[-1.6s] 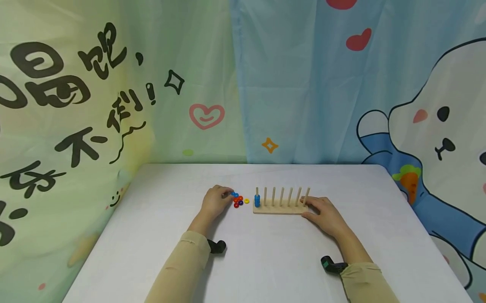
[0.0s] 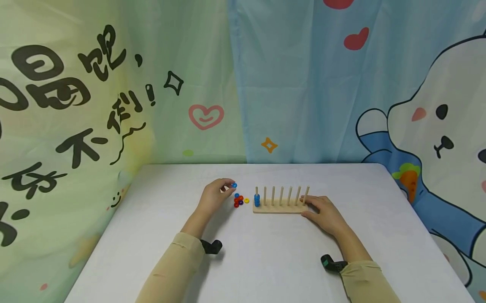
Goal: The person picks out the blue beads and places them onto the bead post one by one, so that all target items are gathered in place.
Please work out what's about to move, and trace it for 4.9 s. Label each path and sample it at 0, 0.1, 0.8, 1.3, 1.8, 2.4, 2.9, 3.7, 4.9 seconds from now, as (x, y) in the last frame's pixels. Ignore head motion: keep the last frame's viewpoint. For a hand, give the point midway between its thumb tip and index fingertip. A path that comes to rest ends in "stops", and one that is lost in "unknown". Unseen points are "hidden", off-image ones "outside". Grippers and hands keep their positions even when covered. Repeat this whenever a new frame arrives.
blue bead: (235, 185) (238, 184) (256, 186) (257, 191) stops
blue bead: (237, 195) (237, 195) (237, 195) (237, 195) (237, 195) (237, 195) (237, 195) (236, 195) (254, 185)
left hand: (241, 186) (244, 184) (263, 185) (262, 190) (262, 193) (244, 188) (240, 193) (244, 194) (261, 184)

